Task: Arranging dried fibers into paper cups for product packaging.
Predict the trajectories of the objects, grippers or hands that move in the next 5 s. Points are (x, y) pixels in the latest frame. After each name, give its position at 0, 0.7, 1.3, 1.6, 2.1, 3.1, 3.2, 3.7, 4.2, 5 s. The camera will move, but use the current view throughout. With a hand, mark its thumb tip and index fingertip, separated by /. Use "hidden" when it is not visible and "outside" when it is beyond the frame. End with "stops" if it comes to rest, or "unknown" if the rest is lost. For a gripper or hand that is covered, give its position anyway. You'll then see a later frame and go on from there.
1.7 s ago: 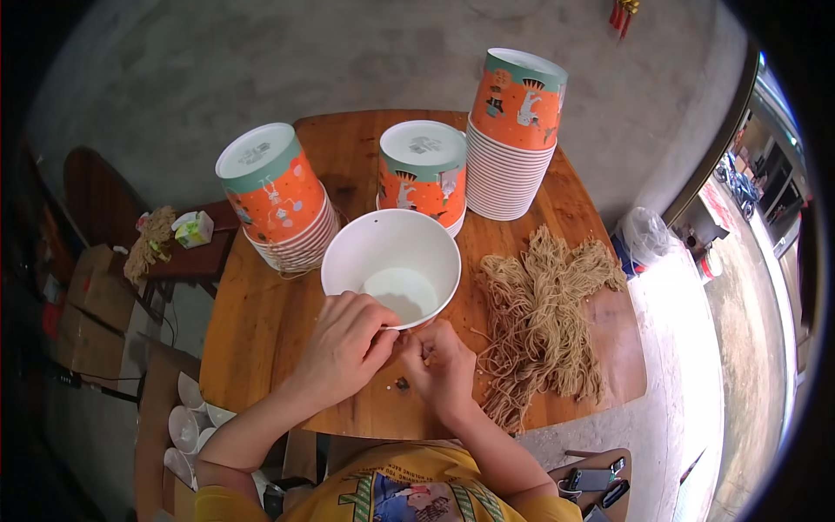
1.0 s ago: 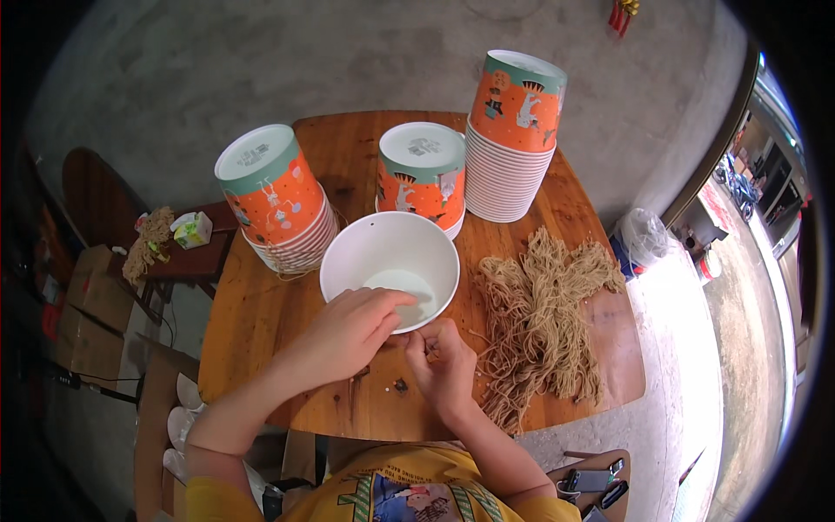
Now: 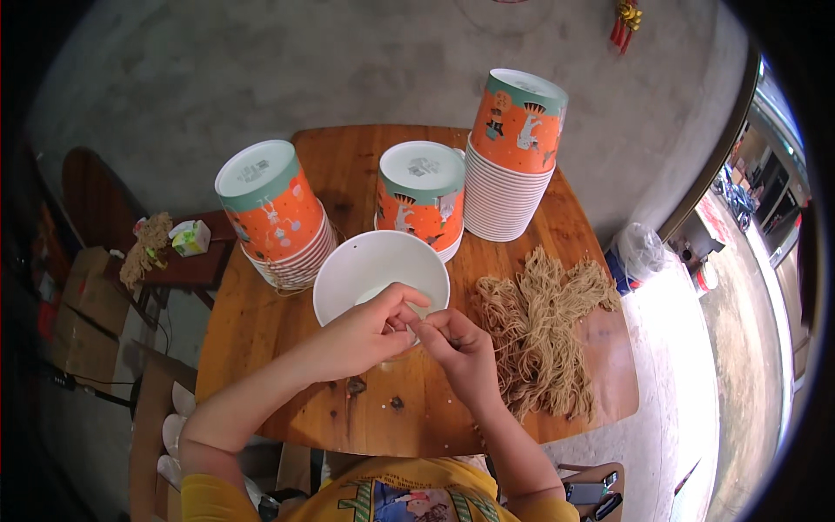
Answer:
single strand of tan twine: (420, 317) (433, 324) (449, 341) (449, 341) (452, 341) (451, 337) (451, 337) (453, 336) (467, 336) (454, 349)
left hand: (414, 337)/(423, 314) (431, 330)/(433, 327) (446, 338)/(449, 343) (445, 335)/(449, 337) (450, 339)/(453, 340) (438, 341)/(443, 329) (439, 342)/(439, 330) (437, 342)/(435, 323) (447, 351)/(472, 324) (440, 350)/(445, 340)
right hand: (422, 328)/(421, 332) (449, 311)/(432, 320) (458, 347)/(467, 333) (449, 358)/(458, 350) (455, 351)/(465, 346) (457, 348)/(461, 335) (456, 343)/(462, 331) (459, 340)/(466, 324) (455, 346)/(463, 336) (455, 356)/(461, 347)

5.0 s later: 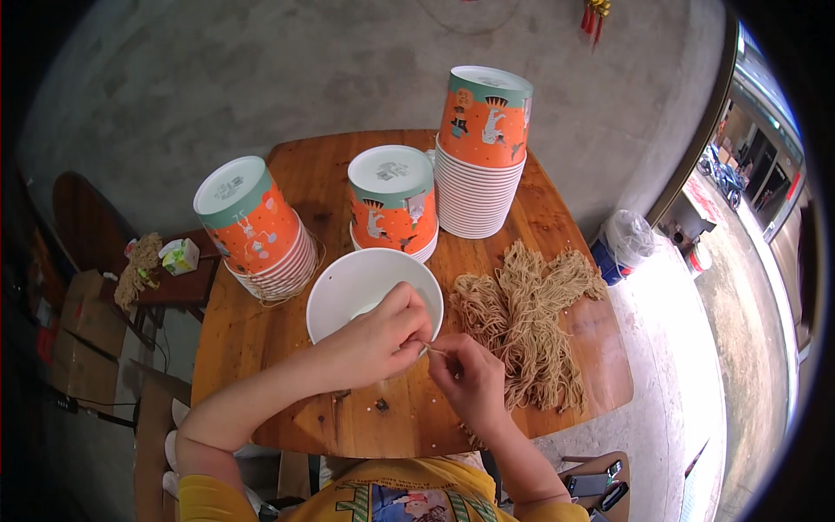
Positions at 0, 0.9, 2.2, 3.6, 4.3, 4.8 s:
single strand of tan twine: (431, 348) (425, 355) (434, 341) (432, 344) (429, 362) (414, 369)
left hand: (416, 350)/(420, 340) (416, 347)/(412, 337) (420, 344)/(421, 319) (422, 353)/(430, 325) (419, 342)/(419, 336) (406, 350)/(413, 341)
right hand: (433, 355)/(438, 346) (427, 361)/(432, 355) (433, 347)/(437, 344) (441, 349)/(441, 346) (430, 367)/(433, 374) (412, 377)/(414, 386)

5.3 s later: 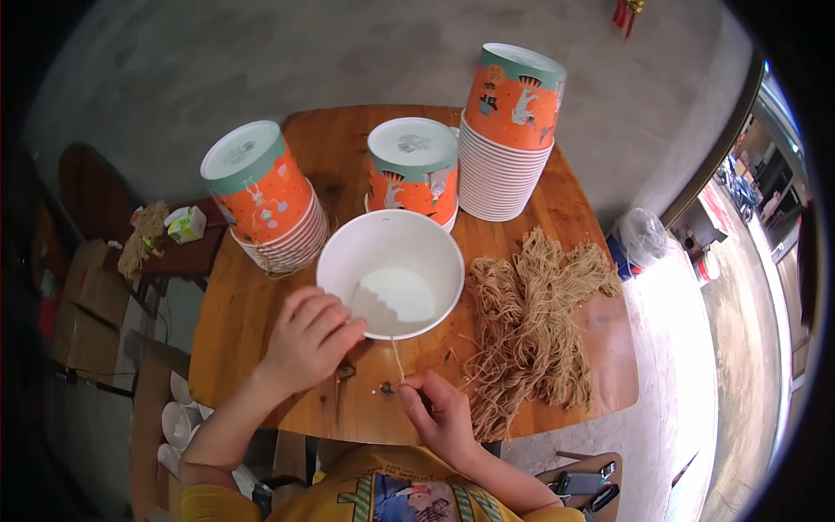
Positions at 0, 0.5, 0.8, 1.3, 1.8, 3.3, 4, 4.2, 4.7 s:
orange paper bucket with white interior: (390, 274) (416, 281) (415, 282) (412, 271) (404, 276) (359, 298) stops
single strand of tan twine: (398, 360) (390, 352) (381, 377) (360, 366) (381, 368) (430, 304) (432, 303) (433, 302) (434, 292)
left hand: (354, 335)/(358, 321) (390, 367)/(397, 368) (387, 344)/(397, 347) (373, 319)/(372, 324) (454, 372)/(447, 328) (398, 396)/(391, 382) (394, 390)/(389, 375) (389, 388)/(383, 373) (377, 356)/(390, 333)
right hand: (403, 390)/(403, 389) (387, 394)/(388, 386) (383, 402)/(386, 401) (363, 419)/(366, 412) (450, 509)/(422, 503) (415, 402)/(414, 387) (410, 391)/(409, 381) (413, 388)/(418, 379) (412, 355)/(427, 352)

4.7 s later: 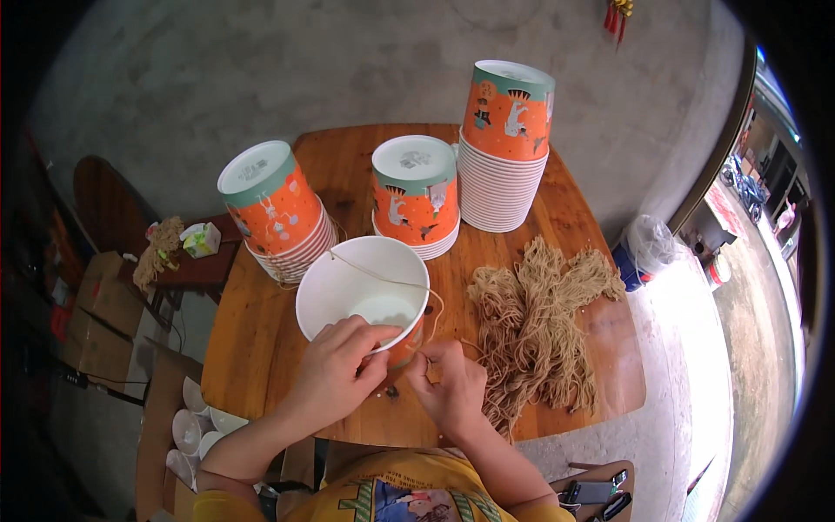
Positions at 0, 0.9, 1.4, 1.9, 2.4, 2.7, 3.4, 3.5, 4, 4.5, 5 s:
orange paper bucket with white interior: (363, 295) (369, 297) (368, 304) (391, 302) stops
single strand of tan twine: (433, 295) (440, 295) (438, 295) (423, 296) (426, 297) (435, 298) (444, 294) (448, 298) (447, 321) (437, 336) (441, 341)
left hand: (380, 356)/(391, 333) (389, 364)/(404, 335) (404, 344)/(401, 342) (397, 324)/(395, 318) (418, 342)/(425, 326) (421, 337)/(419, 338) (444, 342)/(441, 347) (445, 340)/(441, 346) (444, 333)/(441, 341) (437, 332)/(445, 334) (435, 347)/(443, 329)
right hand: (413, 356)/(427, 352) (412, 354)/(421, 353) (416, 360)/(426, 357) (418, 344)/(423, 333) (436, 322)/(434, 324) (461, 321)/(459, 314) (462, 308)/(456, 299) (471, 320)/(469, 311) (452, 353)/(458, 342) (439, 358)/(440, 343) (449, 353)/(452, 339)

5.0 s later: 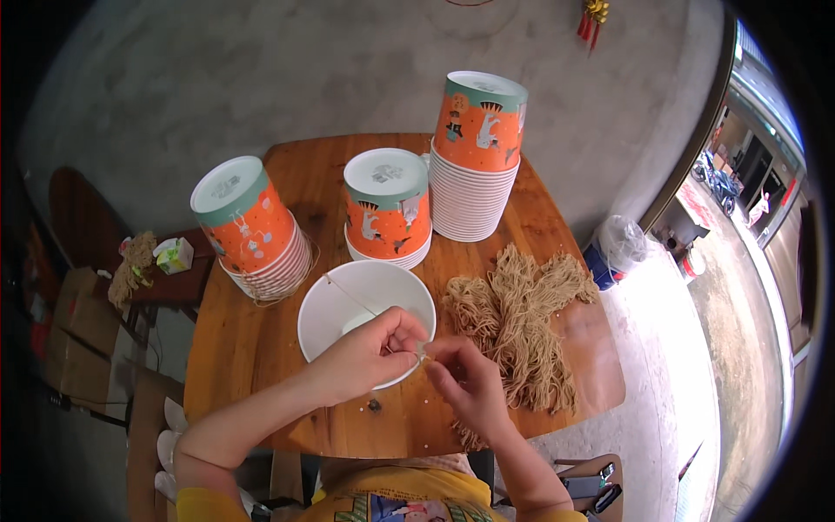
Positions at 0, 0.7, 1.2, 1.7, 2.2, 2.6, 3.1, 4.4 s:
single strand of tan twine: (420, 355) (419, 358) (420, 359) (418, 369) (411, 371) (422, 358) (425, 360) (429, 354)
left hand: (414, 361)/(421, 343) (414, 368)/(426, 336) (413, 369)/(409, 359) (408, 372)/(405, 361) (407, 367)/(400, 357) (415, 364)/(411, 343) (417, 364)/(417, 335) (424, 359)/(422, 330)
right hand: (428, 366)/(431, 352) (423, 364)/(429, 359) (426, 368)/(433, 359) (423, 376)/(431, 373) (419, 379)/(427, 374) (429, 360)/(431, 359) (430, 356)/(439, 351) (434, 373)/(441, 358)

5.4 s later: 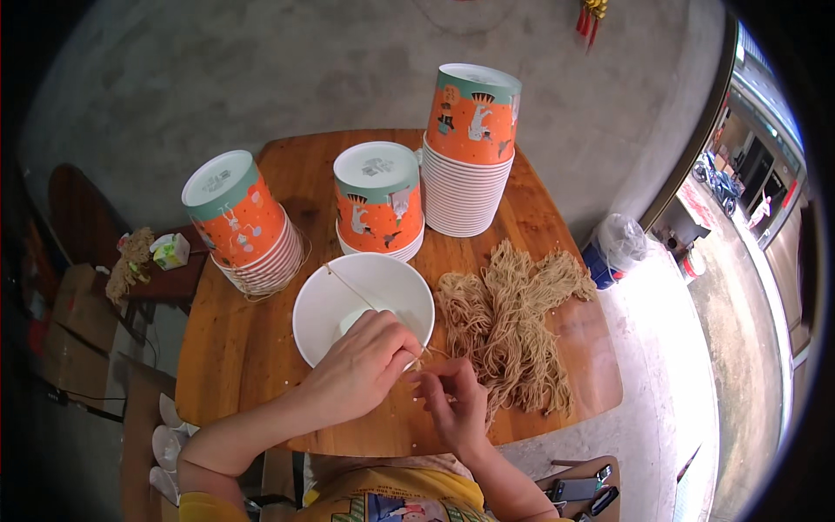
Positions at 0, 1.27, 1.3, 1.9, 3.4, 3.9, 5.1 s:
orange paper bucket with white interior: (363, 313) (363, 313) (363, 313) (369, 312) (421, 312) (419, 306) (417, 303)
single strand of tan twine: (420, 358) (414, 363) (414, 363) (409, 363) (410, 379) (423, 375) (450, 355)
left hand: (409, 356)/(408, 350) (407, 357)/(409, 352) (407, 357)/(409, 352) (398, 361)/(404, 352) (367, 359)/(375, 361) (396, 381)/(401, 384) (404, 372)/(418, 358)
right hand: (426, 376)/(430, 371) (408, 380)/(425, 369) (408, 379)/(424, 368) (401, 385)/(413, 378) (379, 418)/(383, 408) (406, 390)/(414, 371) (422, 385)/(428, 377)

